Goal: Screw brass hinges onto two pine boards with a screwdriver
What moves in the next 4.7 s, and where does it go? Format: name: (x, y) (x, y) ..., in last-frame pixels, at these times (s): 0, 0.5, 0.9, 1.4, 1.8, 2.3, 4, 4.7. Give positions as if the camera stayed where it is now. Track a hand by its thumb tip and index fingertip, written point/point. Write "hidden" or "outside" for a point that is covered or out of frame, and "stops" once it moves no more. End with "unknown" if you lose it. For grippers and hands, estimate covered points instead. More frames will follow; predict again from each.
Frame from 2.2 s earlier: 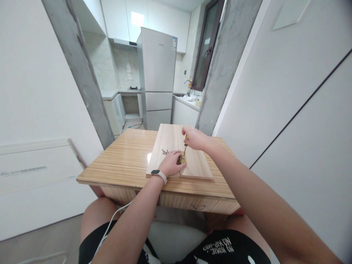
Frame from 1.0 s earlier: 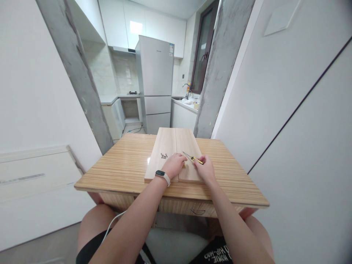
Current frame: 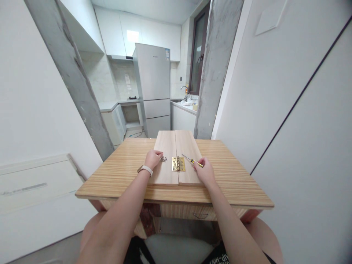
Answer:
yellow and black screwdriver: (193, 161) (193, 161) (193, 162) (191, 162) (193, 155) (185, 156) (172, 157) hidden
left hand: (162, 154)/(163, 155) (165, 161)/(163, 155) stops
right hand: (195, 162)/(198, 164) (195, 162)/(198, 164) (195, 164)/(196, 164) (194, 164)/(196, 164) (195, 153)/(199, 152) (188, 143)/(188, 151) (175, 136)/(175, 146) unknown

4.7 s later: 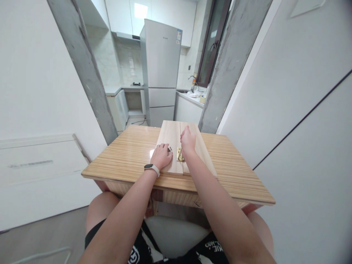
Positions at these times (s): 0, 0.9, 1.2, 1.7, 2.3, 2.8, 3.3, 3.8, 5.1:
left hand: (171, 152)/(170, 145) (171, 152)/(170, 144) (171, 146)/(171, 141) (186, 142)/(188, 137) (188, 144)/(190, 134) (188, 139)/(190, 135) stops

